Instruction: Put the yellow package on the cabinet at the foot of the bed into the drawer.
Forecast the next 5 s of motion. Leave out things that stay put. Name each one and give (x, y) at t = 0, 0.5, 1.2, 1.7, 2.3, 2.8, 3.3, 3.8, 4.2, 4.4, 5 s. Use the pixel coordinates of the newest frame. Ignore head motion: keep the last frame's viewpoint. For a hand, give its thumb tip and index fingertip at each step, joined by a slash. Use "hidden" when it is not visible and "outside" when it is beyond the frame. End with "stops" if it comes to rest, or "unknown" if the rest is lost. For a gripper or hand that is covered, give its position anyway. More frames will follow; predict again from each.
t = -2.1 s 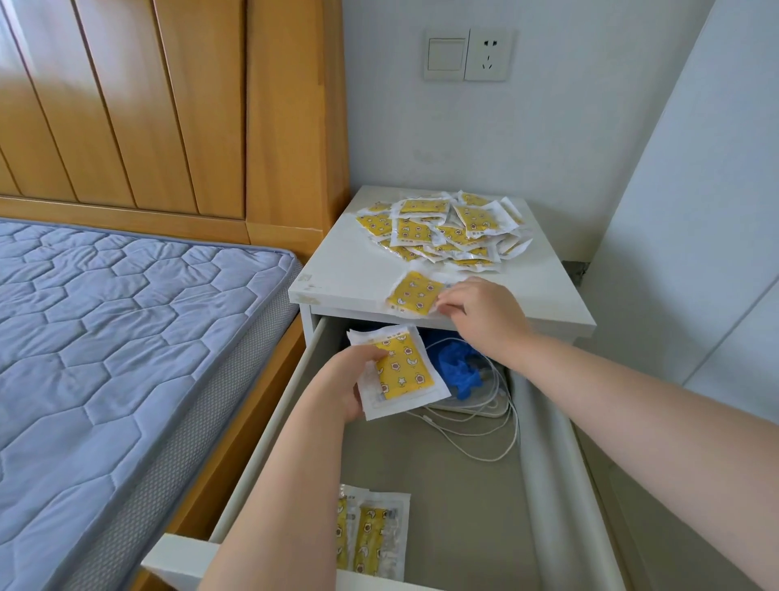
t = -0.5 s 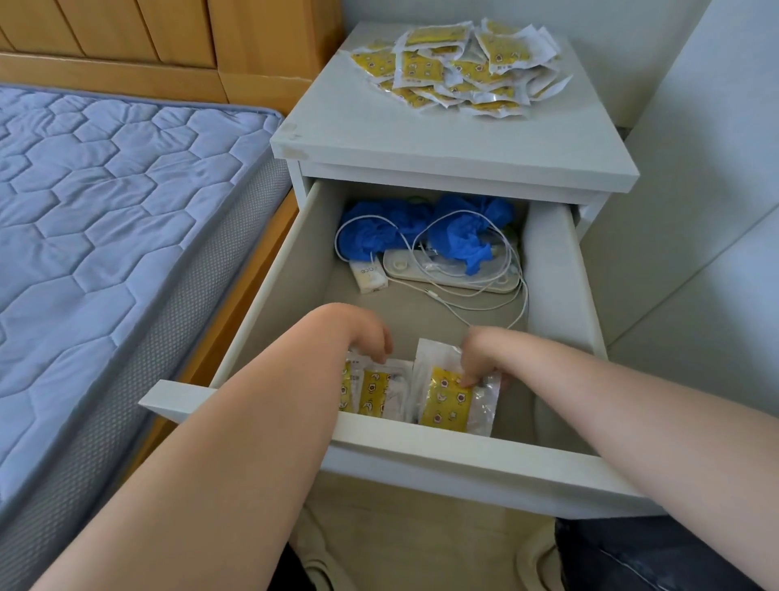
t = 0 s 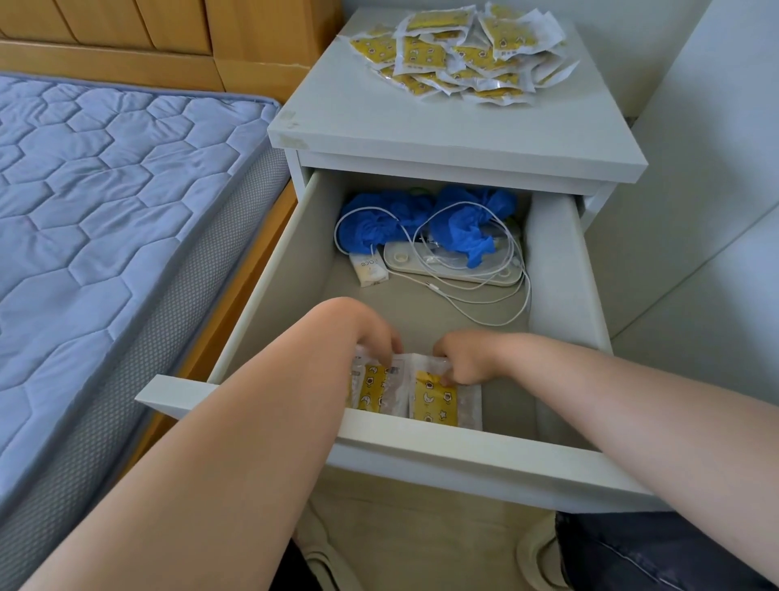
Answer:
yellow packets in white wrappers: (512, 33) (512, 33) (512, 33) (512, 33) (512, 33) (512, 33) (508, 49) (501, 62) (518, 54) (514, 74) (510, 93)
yellow packets in white wrappers: (421, 55) (421, 55) (421, 55) (421, 55) (421, 55) (421, 55) (425, 53) (427, 66) (432, 104) stops
left hand: (388, 359)/(398, 343) (387, 372)/(400, 343) (396, 376)/(403, 346) (390, 329)/(391, 309) (408, 100)/(424, 82) (413, 76)/(371, 40) (433, 75)/(421, 41) (431, 73)/(423, 63) (432, 74)/(422, 64) (434, 74)/(422, 61) (439, 72)/(420, 63)
right hand: (437, 381)/(441, 363) (420, 398)/(427, 347) (431, 405)/(423, 357) (420, 356)/(417, 322) (515, 98)/(511, 122) (545, 54)/(572, 35) (500, 42)/(543, 24) (526, 29)/(539, 38) (506, 23)/(518, 24) (510, 66)/(511, 52) (502, 59)/(512, 35)

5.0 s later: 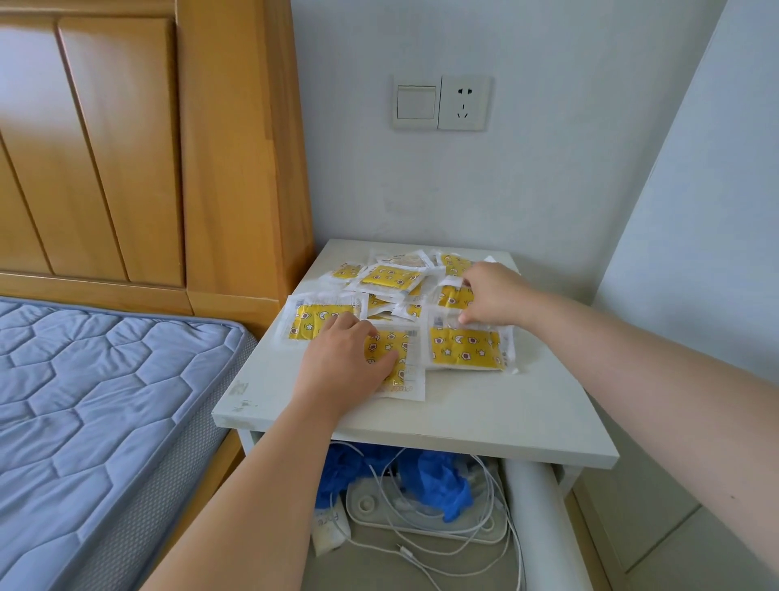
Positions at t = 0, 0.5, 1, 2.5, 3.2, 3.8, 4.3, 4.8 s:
yellow packets in white wrappers: (466, 346) (482, 361) (477, 365) (551, 370) (551, 373) (557, 375) (548, 586) outside
yellow packets in white wrappers: (391, 359) (391, 359) (388, 358) (347, 355) (353, 363) (418, 373) (398, 535) outside
left hand: (396, 341)/(378, 324) (395, 342)/(377, 326) (395, 340)/(374, 315) (364, 358)/(356, 319) (366, 365)/(349, 341) (433, 369)/(416, 348) (407, 517)/(401, 504) outside/(356, 566)
right hand: (455, 318)/(462, 296) (475, 312)/(485, 306) (462, 376)/(472, 328) (516, 353)/(524, 349) (512, 355)/(518, 349) (509, 354)/(515, 349) (489, 485)/(495, 479) outside

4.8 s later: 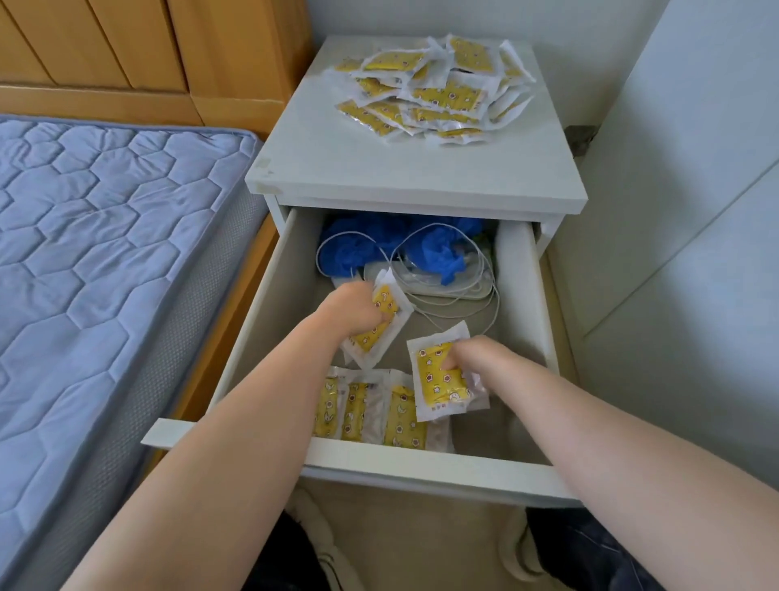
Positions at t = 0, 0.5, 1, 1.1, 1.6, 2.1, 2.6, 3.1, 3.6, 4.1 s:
yellow packets in white wrappers: (443, 373) (459, 423) (460, 430) stops
yellow packets in white wrappers: (377, 318) (376, 323) (376, 336) (383, 343) (393, 357) (319, 401) (319, 402) (320, 402) (322, 405) (327, 403)
left hand: (385, 313)/(373, 303) (388, 318)/(379, 307) (392, 334)/(385, 323) (399, 341)/(396, 330) (343, 334)/(348, 332) (320, 345)/(336, 334) (330, 383)/(334, 364) (322, 379)/(324, 362) (322, 386)/(323, 370) (384, 312)/(389, 301)
right hand: (443, 366)/(453, 361) (469, 394)/(473, 378) (429, 381)/(441, 350) (419, 341)/(431, 308) (411, 334)/(414, 328) (337, 364)/(347, 360) (361, 386)/(363, 393) (351, 408)/(336, 419) (377, 385)/(360, 369) (427, 318)/(416, 317)

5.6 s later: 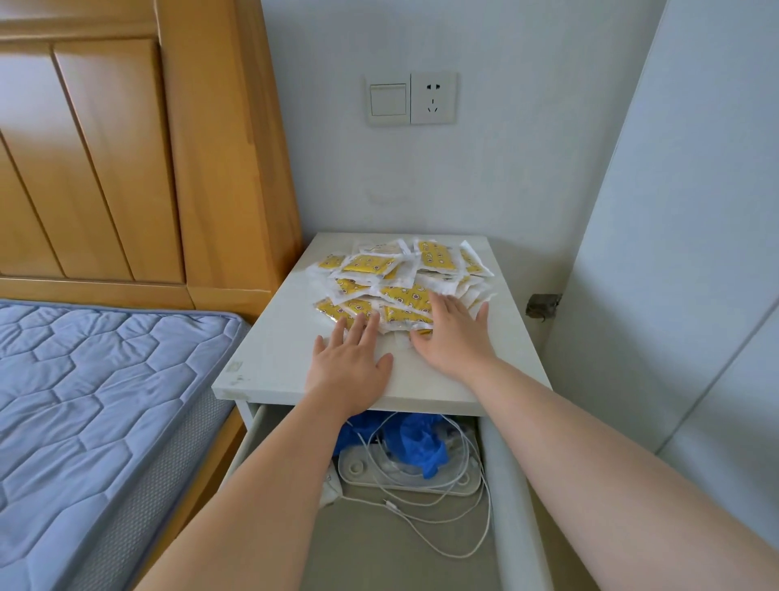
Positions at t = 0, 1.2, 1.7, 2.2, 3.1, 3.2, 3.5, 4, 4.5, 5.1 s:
yellow packets in white wrappers: (410, 297) (410, 326) (390, 330) (387, 332) (380, 352) (380, 352) (389, 329) (325, 314) (306, 312) (316, 310)
yellow packets in white wrappers: hidden hidden hidden hidden hidden hidden hidden (414, 327) (379, 317) (403, 383)
left hand: (387, 347)/(374, 305) (383, 342)/(384, 329) (343, 325)/(356, 325) (361, 332)/(332, 296) (351, 316)/(348, 304) (350, 314)/(347, 303) (382, 316)/(380, 312) (323, 308)/(320, 303) (306, 313)/(313, 310) (317, 312)/(321, 306)
right hand: (411, 324)/(430, 285) (459, 297)/(455, 286) (408, 346)/(395, 313) (397, 344)/(395, 298) (392, 353)/(395, 321) (398, 352)/(399, 332) (415, 325)/(421, 338) (457, 309)/(461, 293) (394, 348)/(381, 326) (388, 356)/(390, 328)

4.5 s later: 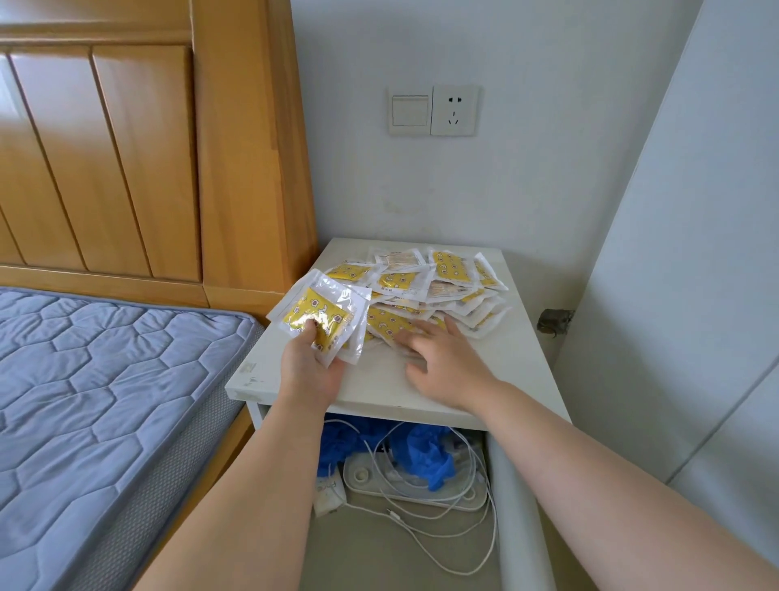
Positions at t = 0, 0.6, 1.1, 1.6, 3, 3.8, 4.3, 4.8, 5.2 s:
yellow packets in white wrappers: (320, 317) (329, 316) (331, 316) (331, 319) (340, 520) (342, 549) (341, 545) (341, 543) outside
yellow packets in white wrappers: (392, 325) (414, 394) (451, 377) (449, 383) (452, 506) outside outside outside outside
left hand: (320, 319)/(327, 316) (331, 318)/(335, 312) (332, 317)/(334, 310) (333, 318)/(335, 312) (338, 492)/(345, 477) (341, 515)/(336, 500) (342, 513)/(334, 495) (340, 512)/(333, 494) (352, 559)/(348, 540)
right hand: (407, 357)/(394, 335) (400, 366)/(403, 337) (453, 344)/(453, 352) (446, 362)/(463, 348) (477, 492)/(463, 461) outside outside outside outside

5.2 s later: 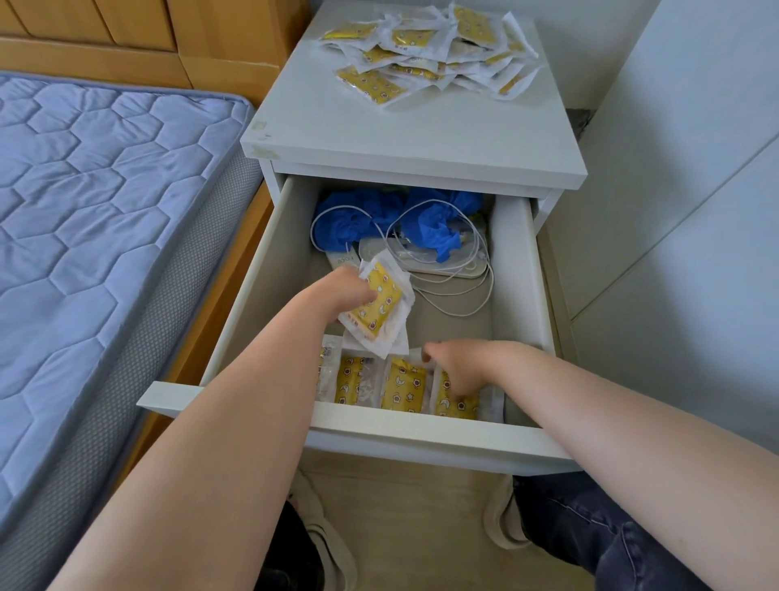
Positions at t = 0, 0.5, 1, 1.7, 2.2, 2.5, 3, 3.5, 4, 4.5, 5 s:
yellow packets in white wrappers: (379, 301) (393, 335) (368, 380) (363, 383) (363, 385) (363, 385) (360, 378) (360, 378) (360, 378) hidden hidden
yellow packet in white wrapper: (371, 85) (371, 85) (371, 85) (371, 85) (371, 85) (371, 85) (371, 85) (371, 85) (371, 85) (377, 87) (399, 101)
yellow packet in white wrapper: (515, 83) (515, 83) (515, 83) (515, 83) (515, 83) (515, 83) (515, 83) (515, 83) (515, 83) (504, 86) (491, 78)
left hand: (376, 295)/(370, 287) (392, 330)/(404, 317) (355, 347)/(352, 338) (352, 370)/(351, 352) (373, 376)/(377, 342) (355, 388)/(370, 347) (392, 324)/(395, 303) (414, 158)/(427, 146) (390, 118)/(380, 79) (408, 110)/(403, 82) (420, 100)/(405, 96)
right hand: (455, 390)/(428, 363) (414, 310)/(418, 311) (374, 345)/(389, 343) (394, 351)/(383, 341) (446, 371)/(448, 357) (446, 390)/(439, 359) (433, 316)/(427, 312) (504, 169)/(484, 171) (485, 135)/(526, 97) (525, 91)/(515, 42) (518, 106)/(498, 109)

